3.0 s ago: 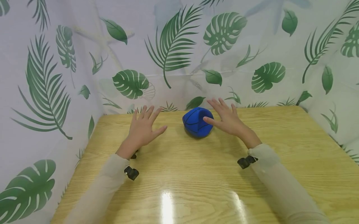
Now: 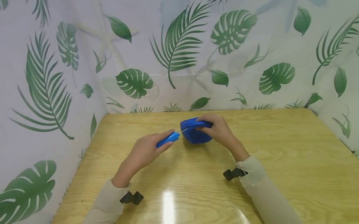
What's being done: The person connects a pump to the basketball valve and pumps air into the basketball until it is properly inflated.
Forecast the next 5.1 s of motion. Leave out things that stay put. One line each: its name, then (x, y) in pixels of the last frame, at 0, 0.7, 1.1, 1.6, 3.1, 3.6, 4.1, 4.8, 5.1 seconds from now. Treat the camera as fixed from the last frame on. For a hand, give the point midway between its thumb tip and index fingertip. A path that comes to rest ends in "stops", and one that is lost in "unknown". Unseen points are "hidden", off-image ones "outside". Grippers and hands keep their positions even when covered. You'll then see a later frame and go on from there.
blue mini basketball: (196, 131) (195, 131) (201, 139) (201, 122) (222, 128) (217, 129) (218, 128) (221, 131) (215, 122)
blue hand pump with black plunger: (165, 142) (164, 145) (168, 148) (171, 138) (180, 124) (184, 125) (188, 124) (181, 125) (186, 122)
left hand: (179, 135) (179, 139) (182, 142) (186, 132) (186, 127) (190, 128) (193, 127) (186, 128) (190, 124)
right hand: (201, 124) (198, 128) (199, 133) (201, 123) (215, 119) (210, 121) (210, 118) (212, 119) (212, 115)

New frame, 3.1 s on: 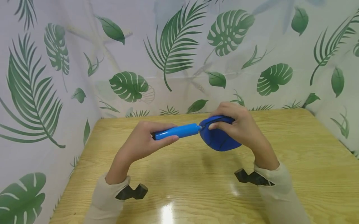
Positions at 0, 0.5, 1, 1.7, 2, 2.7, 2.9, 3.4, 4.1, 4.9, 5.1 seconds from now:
blue mini basketball: (221, 133) (216, 134) (216, 133) (219, 135) (213, 126) (208, 129) (212, 123) (210, 120) (216, 125) (228, 132) (228, 133)
blue hand pump with black plunger: (176, 132) (180, 134) (184, 133) (175, 133) (181, 128) (184, 132) (185, 132) (184, 130) (186, 134) (193, 134) (194, 136)
right hand: (213, 123) (208, 125) (208, 122) (210, 123) (210, 119) (205, 118) (197, 132) (193, 130) (191, 133) (192, 135) (189, 137)

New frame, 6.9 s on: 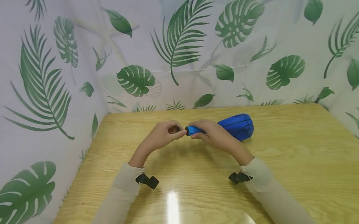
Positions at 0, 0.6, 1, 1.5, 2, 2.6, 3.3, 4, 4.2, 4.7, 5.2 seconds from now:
blue mini basketball: (236, 127) (243, 123) (238, 123) (236, 126) (243, 121) (236, 122) (241, 121) (235, 124) (232, 126) (233, 122) (242, 119)
blue hand pump with black plunger: (200, 129) (208, 122) (203, 126) (200, 131) (209, 121) (201, 126) (206, 121) (198, 128) (196, 130) (198, 128) (209, 118)
left hand: (190, 132) (172, 127) (176, 127) (188, 131) (173, 125) (185, 128) (175, 125) (181, 129) (184, 130) (183, 128) (173, 123)
right hand: (194, 130) (203, 123) (199, 126) (196, 130) (205, 122) (198, 126) (203, 121) (195, 129) (192, 132) (196, 128) (206, 120)

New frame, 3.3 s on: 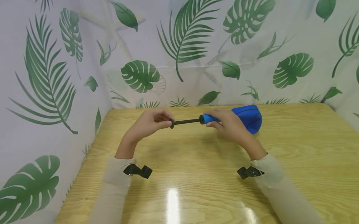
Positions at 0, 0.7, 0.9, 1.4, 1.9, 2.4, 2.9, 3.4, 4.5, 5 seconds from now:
blue mini basketball: (247, 119) (240, 122) (238, 124) (239, 121) (248, 118) (242, 122) (240, 125) (245, 124) (241, 123) (243, 120)
blue hand pump with black plunger: (211, 119) (203, 126) (201, 128) (203, 125) (215, 116) (206, 125) (204, 127) (209, 123) (205, 126) (208, 122)
left hand: (180, 122) (186, 126) (188, 128) (187, 126) (178, 120) (185, 125) (192, 125) (183, 121) (193, 126) (187, 123)
right hand: (208, 119) (200, 126) (197, 129) (201, 125) (211, 118) (201, 126) (198, 129) (202, 125) (199, 128) (203, 124)

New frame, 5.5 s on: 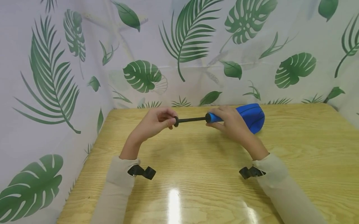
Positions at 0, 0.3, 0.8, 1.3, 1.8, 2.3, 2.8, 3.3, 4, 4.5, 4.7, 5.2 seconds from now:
blue mini basketball: (250, 118) (246, 120) (243, 121) (246, 118) (244, 120) (241, 120) (248, 117) (243, 120) (240, 119) (245, 118) (242, 120) (240, 120)
blue hand pump with black plunger: (216, 117) (211, 122) (206, 126) (211, 121) (209, 123) (206, 126) (215, 117) (208, 124) (207, 124) (213, 121) (209, 124) (205, 126)
left hand: (182, 120) (188, 123) (196, 126) (189, 123) (183, 123) (194, 127) (180, 120) (190, 127) (191, 125) (183, 123) (188, 126) (195, 128)
right hand: (210, 119) (205, 124) (201, 129) (206, 123) (203, 125) (201, 128) (210, 118) (204, 127) (203, 126) (208, 122) (205, 126) (201, 129)

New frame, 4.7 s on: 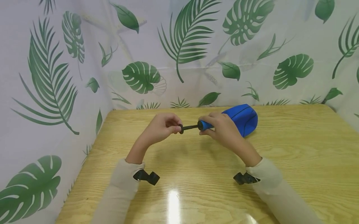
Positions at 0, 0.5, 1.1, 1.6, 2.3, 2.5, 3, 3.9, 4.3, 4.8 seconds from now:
blue hand pump with black plunger: (208, 124) (204, 127) (212, 120) (205, 127) (210, 122) (207, 124) (202, 128) (207, 126) (201, 130) (202, 128)
left hand: (187, 127) (194, 128) (178, 122) (190, 128) (182, 124) (185, 126) (192, 129) (180, 125) (190, 129) (190, 128)
right hand: (203, 127) (200, 130) (208, 121) (201, 129) (205, 123) (202, 126) (199, 130) (202, 127) (197, 132) (199, 129)

